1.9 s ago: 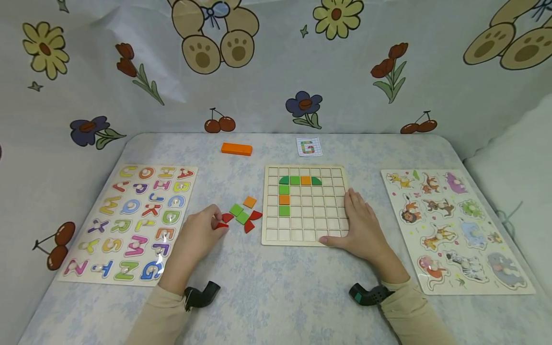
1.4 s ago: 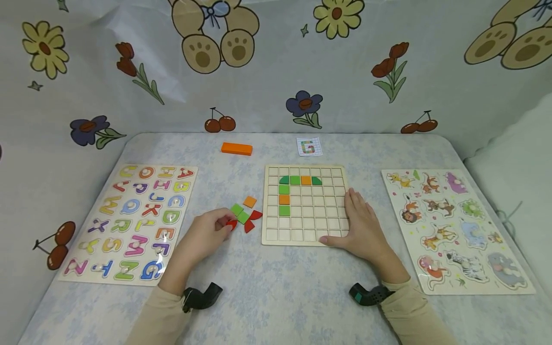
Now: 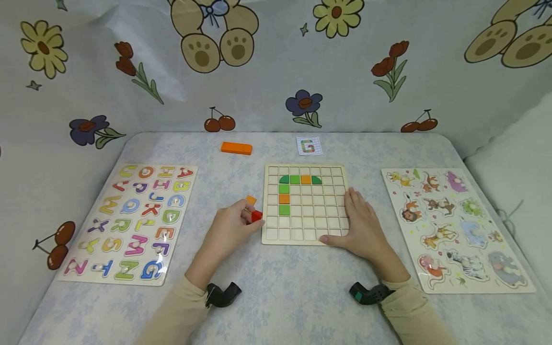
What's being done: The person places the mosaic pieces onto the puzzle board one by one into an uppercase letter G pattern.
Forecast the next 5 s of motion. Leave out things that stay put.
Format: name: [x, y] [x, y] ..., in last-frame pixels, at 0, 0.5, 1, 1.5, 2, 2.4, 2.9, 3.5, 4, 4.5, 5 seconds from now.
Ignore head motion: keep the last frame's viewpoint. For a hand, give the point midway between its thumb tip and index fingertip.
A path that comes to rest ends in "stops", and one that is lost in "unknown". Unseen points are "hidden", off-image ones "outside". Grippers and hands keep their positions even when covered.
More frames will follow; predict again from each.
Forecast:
red quarter-circle tile: [266, 221] [280, 222] stops
left hand: [262, 220] [285, 224] [291, 228] [292, 229] [292, 229] [292, 227] [292, 225] [292, 224] [291, 225] [290, 223] [259, 209]

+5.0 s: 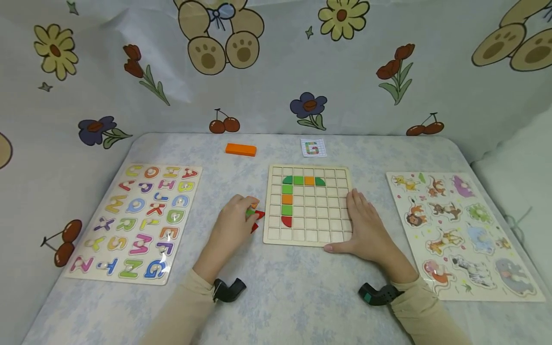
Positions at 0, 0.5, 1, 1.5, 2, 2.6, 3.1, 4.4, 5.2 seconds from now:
light green square tile: [239, 210] [240, 210] [239, 210] [253, 203] [296, 220] stops
orange square tile: [254, 204] [254, 204] [254, 204] [254, 204] [254, 204] [254, 204] [254, 204] [252, 202] [304, 213]
left hand: [262, 210] [242, 211] [243, 212] [258, 207] [302, 225] [305, 224] [304, 225] [259, 206] [310, 217]

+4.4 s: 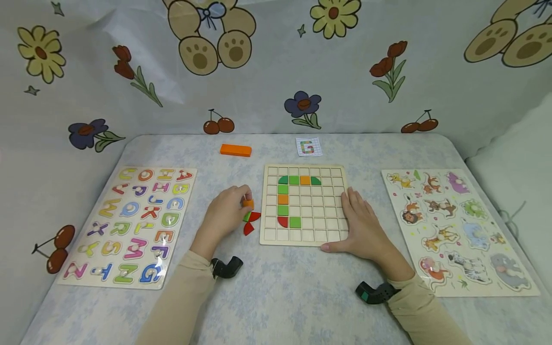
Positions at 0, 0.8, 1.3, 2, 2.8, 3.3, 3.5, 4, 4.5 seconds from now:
orange square tile: [248, 203] [299, 213] [308, 217] [308, 222] stops
red quarter-circle tile: [254, 217] [254, 217] [254, 217] [254, 217] [254, 217] [254, 217] [255, 215] [252, 217] [286, 219]
left hand: [254, 207] [306, 217] [316, 221] [315, 224] [301, 222] [254, 216] [259, 217] [258, 218] [290, 221]

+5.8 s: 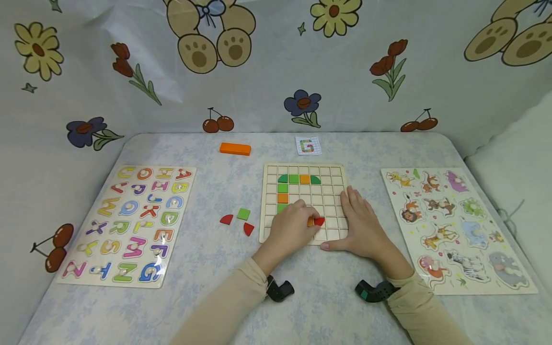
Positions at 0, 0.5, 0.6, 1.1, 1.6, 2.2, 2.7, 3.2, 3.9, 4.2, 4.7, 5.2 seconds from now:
light green square tile: [243, 214] [243, 214] [243, 214] [243, 214] [243, 214] [243, 214] [243, 213] [251, 209] [312, 208] [317, 208] stops
left hand: [323, 224] [323, 223] [323, 223] [323, 222] [321, 222] [253, 210] [247, 216] [255, 212] [316, 209] [322, 209] [322, 209] [298, 213]

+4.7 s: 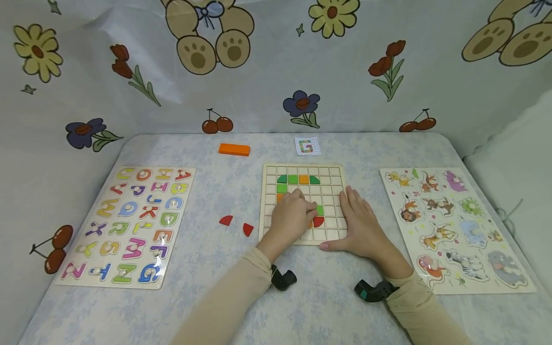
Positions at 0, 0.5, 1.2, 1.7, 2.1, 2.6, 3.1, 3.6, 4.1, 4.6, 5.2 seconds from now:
red quarter-circle tile: [248, 229] [248, 229] [247, 229] [247, 227] [248, 219] [260, 212] [291, 202] [311, 198] [315, 197] stops
left hand: [321, 209] [297, 213] [253, 232] [252, 227] [254, 219] [267, 213] [297, 204] [318, 199] [322, 198] [321, 199] [306, 199]

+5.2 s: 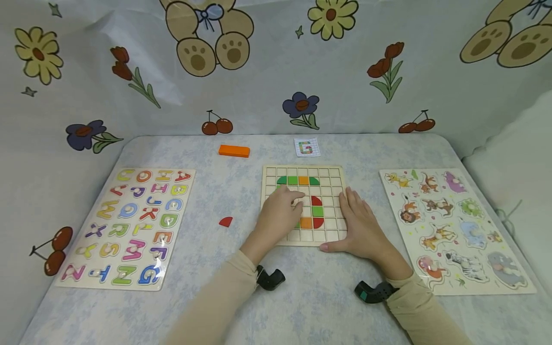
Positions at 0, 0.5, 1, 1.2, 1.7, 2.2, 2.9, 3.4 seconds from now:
red quarter-circle tile: [226, 221] [226, 221] [227, 222] [231, 220] [263, 204] [302, 200] [305, 199] hidden
left hand: [306, 200] [240, 209] [233, 226] [235, 225] [270, 209] [307, 205] [312, 202] unknown

